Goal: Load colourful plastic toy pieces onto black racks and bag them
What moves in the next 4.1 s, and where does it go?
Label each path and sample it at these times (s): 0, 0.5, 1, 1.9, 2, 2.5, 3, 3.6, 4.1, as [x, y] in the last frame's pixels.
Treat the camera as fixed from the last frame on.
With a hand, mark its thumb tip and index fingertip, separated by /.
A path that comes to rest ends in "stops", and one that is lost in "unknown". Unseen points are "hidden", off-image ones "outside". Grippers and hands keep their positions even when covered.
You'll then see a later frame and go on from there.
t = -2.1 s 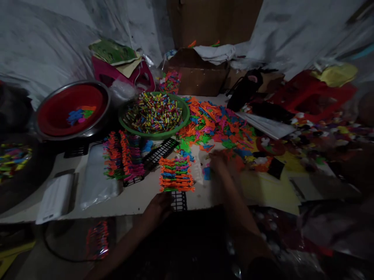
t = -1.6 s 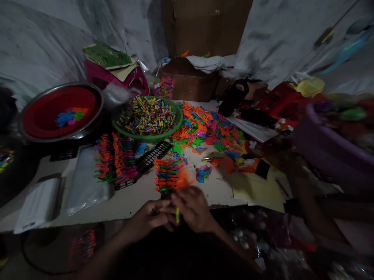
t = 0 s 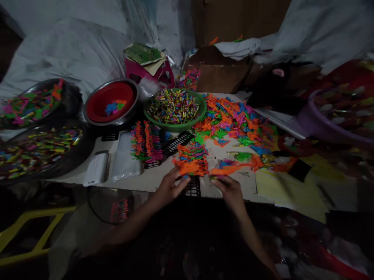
orange plastic toy gun: [186, 167] [182, 179] [183, 175] [188, 175] [187, 174] [187, 174] [185, 171] [191, 171] [191, 171]
orange plastic toy gun: [224, 170] [211, 178] [205, 177] [202, 177] [202, 176] [200, 175] [199, 174] [204, 172] [204, 172]
left hand: [188, 180]/[189, 175] [180, 183]/[180, 181] [181, 180]/[180, 179] [183, 180]/[182, 179] [183, 179]/[182, 180] [183, 179]/[182, 178] [183, 178]/[183, 179] [185, 186]/[183, 180] [188, 182]/[184, 172]
right hand: [211, 180]/[211, 178] [201, 180]/[200, 180] [199, 178]/[197, 180] [198, 180]/[199, 179] [198, 179]/[199, 180] [197, 178]/[197, 174] [197, 178]/[197, 175] [234, 157]/[233, 152] [238, 146]/[234, 143]

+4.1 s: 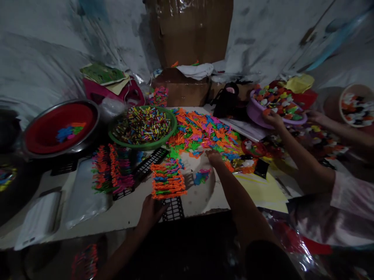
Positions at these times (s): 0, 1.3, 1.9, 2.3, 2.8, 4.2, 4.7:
green plastic toy gun: hidden [149, 210] [141, 215] [158, 198] [162, 197] [166, 195] [166, 196]
green plastic toy gun: hidden [156, 199] [198, 205] [183, 197] [179, 195] stops
left hand: [166, 204]/[161, 193] [168, 213]/[168, 206] [151, 207]/[150, 202] [162, 199]/[160, 198] [163, 198]/[161, 197] [166, 198]/[163, 200] [163, 203]/[162, 201]
right hand: [210, 155]/[206, 153] [172, 208]/[175, 198] [187, 202]/[187, 200] [181, 196]/[180, 194] [180, 195]/[179, 195] [179, 195]/[177, 189] [216, 173]/[215, 171]

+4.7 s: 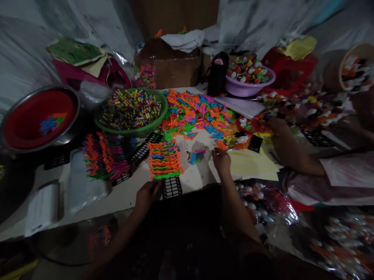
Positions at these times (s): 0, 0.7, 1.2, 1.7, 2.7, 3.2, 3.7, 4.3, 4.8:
orange plastic toy gun: [221, 145] [210, 147] [178, 201] [159, 165] [133, 170] [150, 183] [160, 182] stops
blue plastic toy gun: hidden [211, 133] [211, 133] [211, 133] [211, 133] [209, 136] [186, 180] [176, 178] [175, 178]
left hand: [160, 185]/[160, 182] [159, 186]/[162, 186] [173, 187]/[173, 176] [158, 172]/[161, 169] [139, 182]/[143, 175] [152, 192]/[150, 187] [160, 185]/[159, 183] stops
right hand: [211, 152]/[210, 150] [210, 140]/[212, 140] [172, 162]/[179, 164] [165, 175]/[165, 171] [220, 139]/[219, 137] [212, 144]/[214, 144] [184, 183]/[183, 180] [180, 180]/[178, 180] [178, 179]/[176, 173]

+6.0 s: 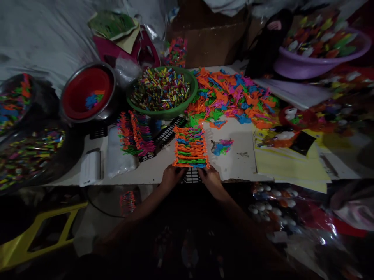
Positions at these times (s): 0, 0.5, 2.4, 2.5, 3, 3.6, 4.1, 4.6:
handful of small colourful tubes: hidden hidden hidden hidden hidden [152, 71] [175, 75] [165, 72]
left hand: [185, 169]/[183, 169] [184, 169]/[183, 168] [170, 96]/[167, 87] [175, 98]/[172, 85] [176, 86]/[177, 83] [167, 66]/[165, 70] [185, 79]/[181, 78] [167, 63]/[169, 66]
right hand: [199, 168]/[197, 163] [199, 169]/[198, 163] [224, 145]/[225, 138] [224, 145]/[225, 138] [223, 145]/[224, 139] [222, 144]/[225, 137] [189, 65]/[190, 68] [169, 64]/[171, 72]

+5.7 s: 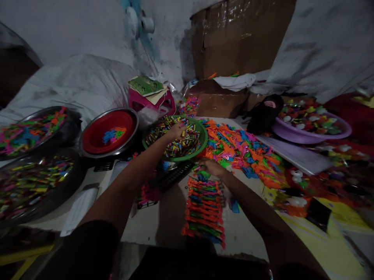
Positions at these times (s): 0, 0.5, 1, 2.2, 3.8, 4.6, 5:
handful of small colourful tubes: [182, 126] [199, 169] [189, 250] [196, 231] [180, 217] [184, 226] [196, 224]
bunch of blue and green toy pieces: [234, 205] [234, 205] hidden [229, 234] [232, 189] [231, 195] [231, 195]
left hand: [188, 127]/[187, 130] [210, 166]/[210, 169] [204, 258]/[202, 246] [215, 243]/[207, 223] [195, 223]/[192, 212] [202, 232]/[197, 214] [210, 229]/[207, 213]
right hand: [198, 163]/[200, 163] [207, 168]/[204, 163] [207, 249]/[209, 237] [227, 236]/[220, 232] [235, 194]/[239, 193] [226, 205]/[233, 203] [240, 217]/[255, 211]

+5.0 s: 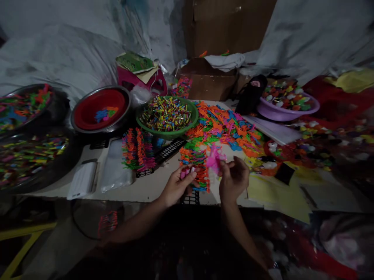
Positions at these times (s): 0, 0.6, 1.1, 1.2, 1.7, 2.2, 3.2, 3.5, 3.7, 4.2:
handful of small colourful tubes: [186, 173] [189, 175] [192, 181] [180, 173] [162, 166] [169, 158] [184, 167] hidden hidden hidden
pink plastic toy gun: [214, 159] [212, 166] [212, 168] [219, 166] [225, 162] [225, 162] hidden hidden hidden hidden
orange plastic toy gun: hidden hidden hidden hidden hidden [226, 146] [200, 161] [203, 175] [210, 164] [212, 160]
left hand: [198, 172]/[196, 166] [199, 175]/[201, 168] [201, 180]/[203, 169] [188, 168]/[187, 158] [171, 162]/[170, 159] [177, 154]/[177, 151] [197, 164]/[196, 165] [200, 175]/[201, 172] [202, 173]/[205, 172] [202, 172]/[206, 169]
right hand: [221, 163]/[232, 158] [213, 166]/[212, 170] [214, 165]/[211, 169] [220, 162]/[219, 168] [230, 148]/[239, 145] [231, 152]/[234, 153] [206, 165]/[205, 163] [202, 178]/[196, 170] [211, 165]/[210, 161] [212, 160]/[207, 162]

